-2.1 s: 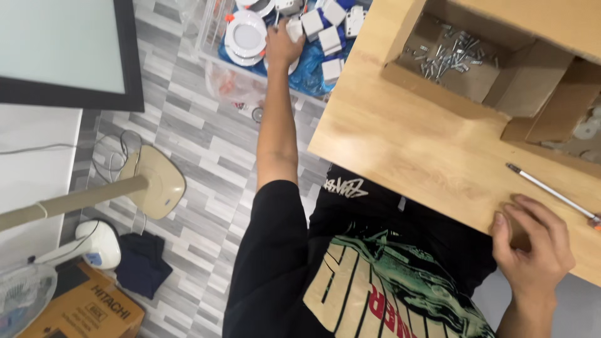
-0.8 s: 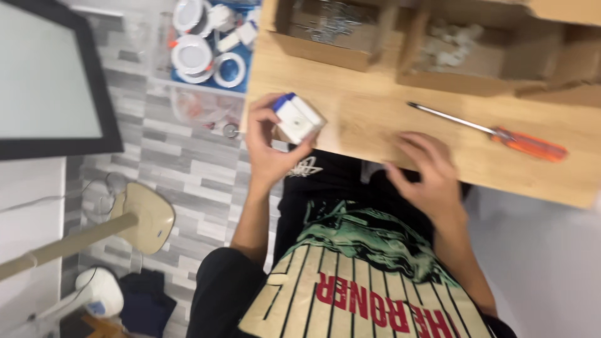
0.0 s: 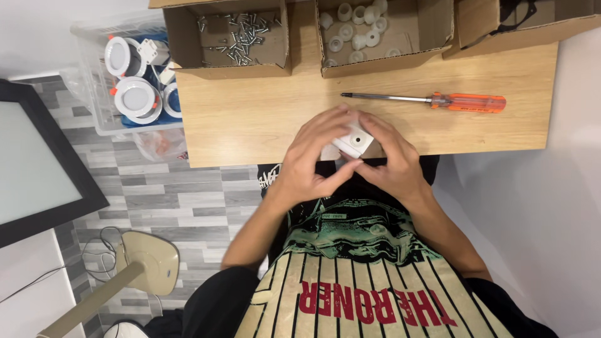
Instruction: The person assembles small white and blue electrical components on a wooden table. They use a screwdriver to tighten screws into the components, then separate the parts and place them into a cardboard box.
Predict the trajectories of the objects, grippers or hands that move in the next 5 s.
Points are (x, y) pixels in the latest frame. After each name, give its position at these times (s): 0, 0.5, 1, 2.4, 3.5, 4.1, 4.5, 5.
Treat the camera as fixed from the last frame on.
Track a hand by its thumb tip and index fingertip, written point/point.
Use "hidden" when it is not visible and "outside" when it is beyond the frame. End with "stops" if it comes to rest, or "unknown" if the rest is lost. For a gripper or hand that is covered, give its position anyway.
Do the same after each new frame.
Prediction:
left hand: (364, 160)/(352, 129) (364, 143)/(368, 143) (353, 142)/(369, 136) (349, 138)/(363, 150) (367, 160)/(367, 131) (369, 147)/(367, 136) (354, 57)/(367, 48) (357, 48)/(363, 48)

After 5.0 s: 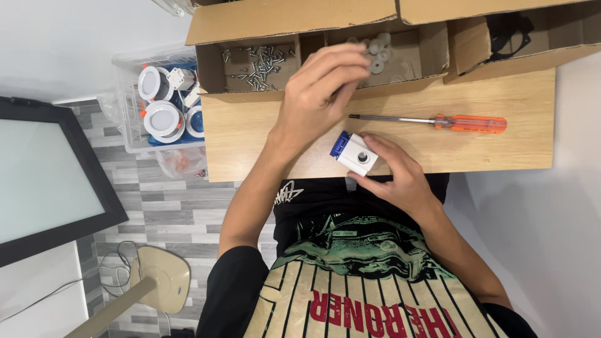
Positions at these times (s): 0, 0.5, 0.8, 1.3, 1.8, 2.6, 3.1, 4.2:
white and blue electrical component: (354, 153) (352, 164) (348, 149) (330, 140) (347, 143) stops
orange-handled screwdriver: (432, 121) (432, 121) (432, 122) (462, 139) (460, 171) (450, 168) stops
left hand: (363, 76)/(368, 75) (360, 177)/(370, 182) (344, 162)/(376, 147) (335, 168)/(332, 117) (366, 162)/(340, 131) (368, 160)/(343, 129) stops
right hand: (349, 174)/(368, 138) (433, 139)/(457, 115) (447, 127)/(458, 117) (496, 145)/(512, 140) (510, 175)/(512, 169) (493, 166)/(486, 164) (481, 181)/(492, 164) (486, 167)/(490, 158)

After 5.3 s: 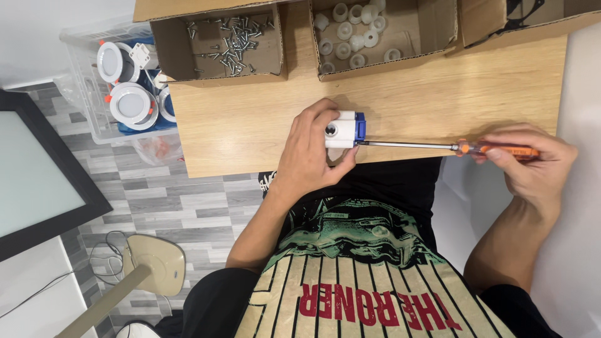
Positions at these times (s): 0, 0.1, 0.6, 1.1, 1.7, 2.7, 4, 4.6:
orange-handled screwdriver: (454, 147) (454, 145) (454, 147) (454, 149) (453, 149) (456, 148) (461, 155) (469, 159)
left hand: (356, 148)/(337, 113) (355, 148)/(337, 113) (357, 148)/(340, 110) (356, 148)/(338, 108) (354, 149)/(338, 109) (357, 148)/(339, 109) (356, 150)/(341, 109) (353, 159)/(357, 157)
right hand: (486, 150)/(490, 136) (480, 155)/(494, 142) (492, 146)/(499, 137) (505, 139)/(490, 133) (512, 143)/(496, 131) (487, 159)/(504, 144) (487, 175)/(506, 166) (504, 176)/(524, 169)

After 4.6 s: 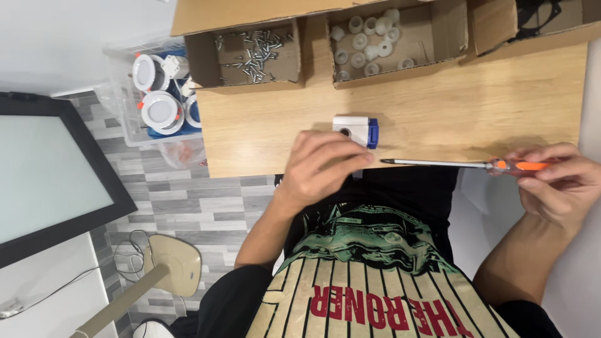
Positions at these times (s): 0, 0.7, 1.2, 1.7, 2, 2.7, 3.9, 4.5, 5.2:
orange-handled screwdriver: (485, 165) (500, 152) (489, 146) (483, 150) (475, 155) (465, 161) stops
left hand: (363, 161)/(367, 159) (326, 119)/(297, 113) (372, 154)/(361, 117) (368, 152)/(363, 132) (367, 152)/(369, 134) stops
right hand: (522, 183)/(542, 176) (541, 177)/(559, 166) (548, 162)/(556, 146) (549, 161)/(548, 146) (540, 163)/(536, 149) (519, 150)/(514, 174) (493, 173)/(512, 156) (492, 175)/(518, 155) (497, 172)/(512, 150)

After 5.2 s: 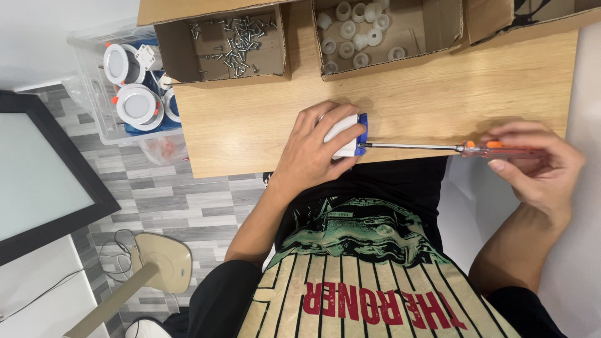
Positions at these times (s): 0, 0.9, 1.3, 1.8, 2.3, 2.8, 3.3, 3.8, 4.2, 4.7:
orange-handled screwdriver: (458, 148) (458, 152) (455, 152) (457, 151) (458, 152) (457, 154) (459, 153) (463, 153) (469, 154) (478, 146)
left hand: (362, 148)/(362, 128) (363, 147)/(361, 128) (362, 148)/(361, 129) (365, 154)/(361, 129) (358, 148)/(361, 129) (356, 147)/(360, 132) (356, 146)/(360, 131) (362, 147)/(359, 135) (369, 150)/(366, 145) (264, 71)/(254, 69)
right hand: (489, 163)/(504, 140) (489, 159)/(496, 143) (488, 156)/(492, 139) (492, 166)/(503, 151) (495, 153)/(502, 145) (497, 149)/(496, 143) (497, 158)/(498, 145) (495, 170)/(514, 156) (516, 161)/(517, 149) (527, 157)/(524, 143)

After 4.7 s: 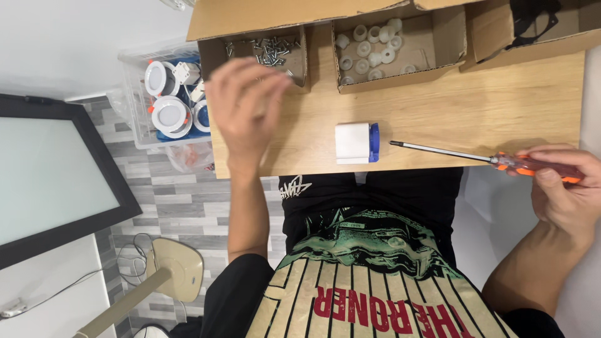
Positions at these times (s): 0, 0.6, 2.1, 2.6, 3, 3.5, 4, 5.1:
orange-handled screwdriver: (491, 160) (483, 153) (472, 166) stops
left hand: (289, 79)/(281, 77) (377, 174)/(364, 123) (379, 153)/(374, 142) (378, 153)/(374, 144) (377, 154)/(374, 144) (377, 153)/(379, 144) stops
right hand: (541, 171)/(539, 157) (527, 169)/(542, 156) (531, 170)/(526, 159) (510, 178)/(524, 160) (525, 163)/(508, 156) (510, 168)/(507, 151) (499, 177)/(518, 163) (506, 177)/(525, 161)

